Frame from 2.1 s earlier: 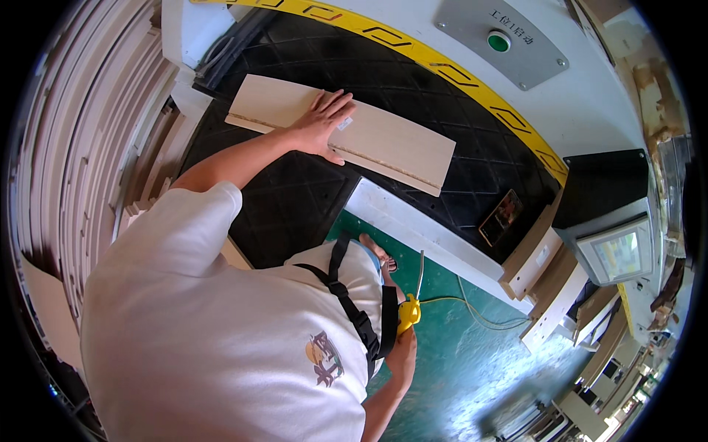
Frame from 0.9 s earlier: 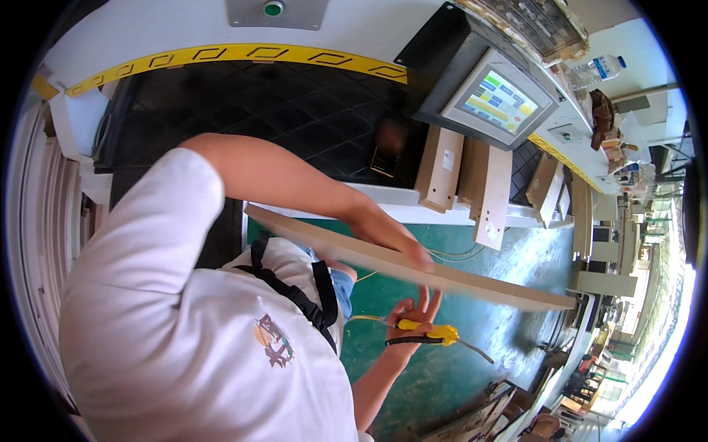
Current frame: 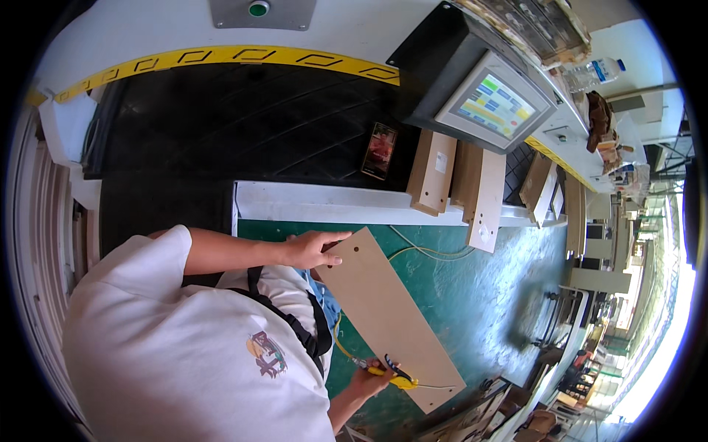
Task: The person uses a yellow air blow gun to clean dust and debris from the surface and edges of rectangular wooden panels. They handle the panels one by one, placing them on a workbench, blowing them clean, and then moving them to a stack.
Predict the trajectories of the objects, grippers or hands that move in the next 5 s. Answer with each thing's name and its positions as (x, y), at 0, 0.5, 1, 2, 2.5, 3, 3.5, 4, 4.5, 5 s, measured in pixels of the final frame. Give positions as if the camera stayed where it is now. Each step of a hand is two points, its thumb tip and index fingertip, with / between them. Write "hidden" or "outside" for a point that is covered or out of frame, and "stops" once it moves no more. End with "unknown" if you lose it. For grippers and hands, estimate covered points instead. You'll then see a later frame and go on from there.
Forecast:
long narrow grooved wooden panel: (392, 322) (384, 322) (403, 372) (409, 338) (490, 305) (501, 294) (504, 289) (482, 358) outside outside
yellow air blow gun: (402, 380) (389, 376) (414, 440) (428, 387) (471, 388) (488, 342) (486, 354) (396, 432) (284, 408) (253, 436)
left hand: (341, 262)/(350, 232) (318, 253)/(327, 233) (344, 287)/(359, 290) (390, 306)/(384, 301) (440, 299)/(438, 297) (451, 315)/(450, 299) (450, 314)/(449, 292) (464, 342)/(461, 333) outside outside
right hand: (396, 366)/(394, 360) (383, 360)/(379, 356) outside/(426, 405) (423, 378)/(421, 371) (455, 383)/(451, 380) (483, 348)/(471, 341) (471, 356)/(476, 341) (392, 421)/(399, 418) (287, 403)/(285, 400) (260, 433)/(258, 431)

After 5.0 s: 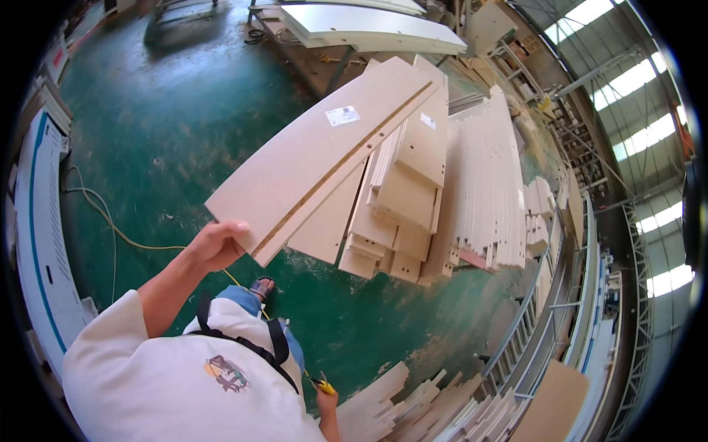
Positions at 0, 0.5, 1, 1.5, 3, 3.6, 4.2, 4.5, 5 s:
long narrow grooved wooden panel: (326, 155) (403, 139) (431, 129) (365, 185) hidden hidden hidden hidden hidden
yellow air blow gun: (326, 388) (382, 339) (401, 324) hidden hidden hidden hidden hidden hidden
left hand: (241, 222)/(255, 223) (385, 189)/(380, 182) (425, 165)/(419, 171) (306, 308)/(308, 320) outside outside outside outside outside
right hand: (316, 383)/(319, 382) (372, 340)/(371, 337) (392, 327)/(392, 325) (372, 313)/(370, 309) unknown

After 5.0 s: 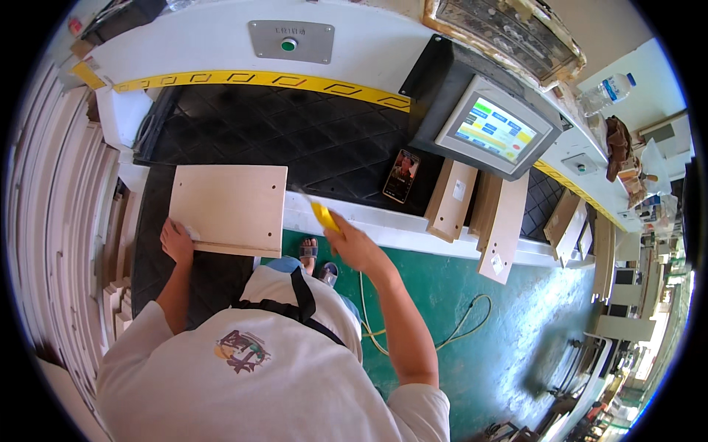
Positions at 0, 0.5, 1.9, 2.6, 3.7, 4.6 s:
wide grooved wooden panel: (228, 209) (234, 221) (227, 181) (240, 185) (245, 200) (239, 210)
yellow air blow gun: (323, 217) (352, 280) (325, 196) (274, 238) (339, 124) (339, 124)
left hand: (177, 223)/(167, 218) (261, 256)/(256, 225) (249, 195)/(244, 175) (190, 226)/(186, 215) (210, 171)/(210, 152) (226, 163)/(215, 150)
right hand: (328, 231)/(334, 210) (358, 292)/(348, 286) (331, 209)/(331, 207) (282, 237)/(288, 242) (329, 204)/(338, 196) (329, 62)/(333, 59)

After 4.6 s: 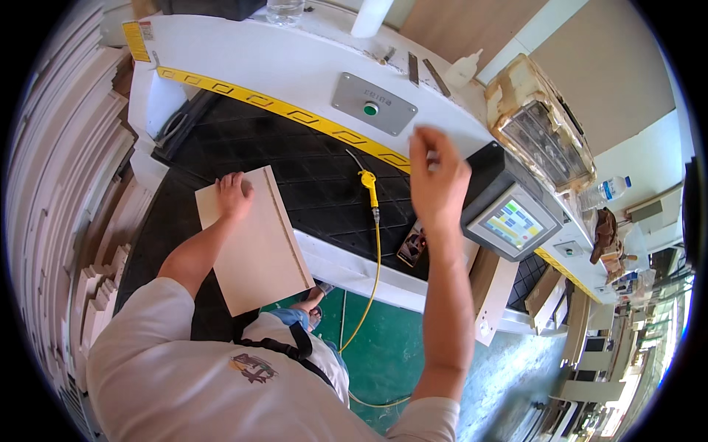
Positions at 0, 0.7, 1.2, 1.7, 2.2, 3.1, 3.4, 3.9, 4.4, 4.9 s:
wide grooved wooden panel: (253, 240) (248, 233) (258, 236) (267, 239) (251, 242) (252, 244) (253, 243) (253, 244) (251, 238) (244, 222)
grey-handled cutting pliers: (170, 127) (178, 133) (184, 138) (312, 285) (328, 309) (314, 301) (321, 303) (317, 300) (335, 321) (341, 320)
left hand: (249, 189)/(241, 173) (189, 148)/(181, 138) (171, 147)/(174, 132) (293, 274)/(300, 264) (271, 196)/(265, 176) (274, 195)/(269, 176) (274, 195)/(269, 176) (280, 197)/(268, 176) (287, 203)/(272, 174) (252, 269)/(273, 264)
right hand: (412, 144)/(415, 141) (311, 282)/(309, 274) (293, 297)/(291, 290) (295, 295)/(304, 276) (316, 318)/(317, 321) (313, 309)/(317, 307) (319, 312)/(324, 313) (314, 309)/(321, 310) (329, 325)/(333, 328) (331, 322)/(333, 313)

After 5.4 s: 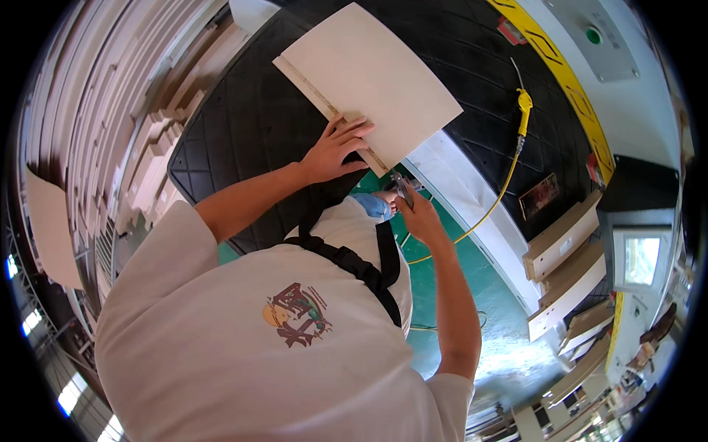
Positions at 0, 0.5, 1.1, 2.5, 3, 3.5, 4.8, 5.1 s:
wide grooved wooden panel: (367, 88) (369, 92) (368, 94) (365, 90) (366, 87) (368, 106) (354, 70) (380, 87)
yellow air blow gun: (524, 104) (524, 104) (524, 104) (515, 121) (415, 189) (461, 264) (449, 169) (481, 129)
grey-handled cutting pliers: (403, 190) (400, 187) (399, 186) outside stops
left hand: (363, 167)/(364, 151) (364, 167)/(364, 152) (364, 168)/(363, 152) outside (337, 122)/(369, 87) (372, 176)/(382, 124) (339, 24)/(336, 24) (318, 94)/(312, 64)
right hand: (396, 198)/(400, 185) (396, 196)/(403, 195) (399, 195)/(401, 182) (499, 185)/(501, 177) (404, 235)/(392, 213) (455, 277)/(440, 277) (446, 192)/(446, 188) (474, 147)/(477, 146)

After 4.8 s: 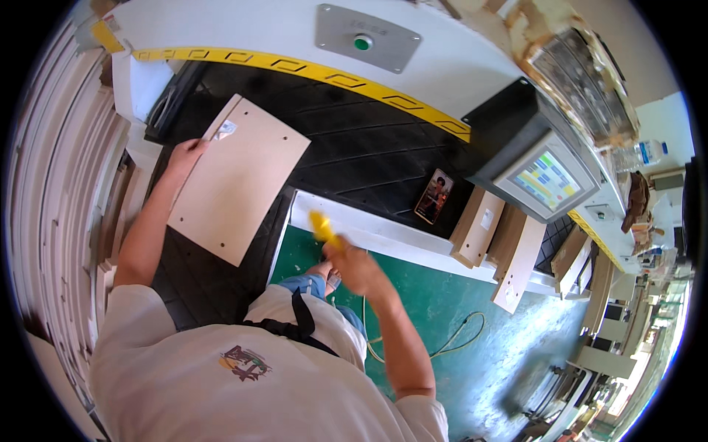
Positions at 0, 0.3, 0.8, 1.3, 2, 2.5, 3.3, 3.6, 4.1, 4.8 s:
wide grooved wooden panel: (237, 177) (261, 181) (251, 182) (251, 178) (259, 135) (261, 110) (248, 104) (244, 102) (244, 100) (241, 105)
yellow air blow gun: (322, 228) (341, 177) (225, 225) (292, 271) (332, 188) (343, 211) (352, 167) (365, 132) (335, 201) (395, 312)
left hand: (208, 145)/(207, 144) (215, 210)/(201, 187) (232, 252)/(192, 222) (238, 251)/(203, 220) (254, 201)/(214, 176) (257, 158)/(219, 134) unknown
right hand: (328, 246)/(333, 242) (342, 197)/(348, 192) (245, 238)/(261, 233) (304, 289)/(313, 282) (326, 218)/(323, 207) (339, 254)/(334, 222) (321, 222)/(341, 182) (314, 187)/(347, 147) (320, 239)/(325, 224) (392, 330)/(388, 338)

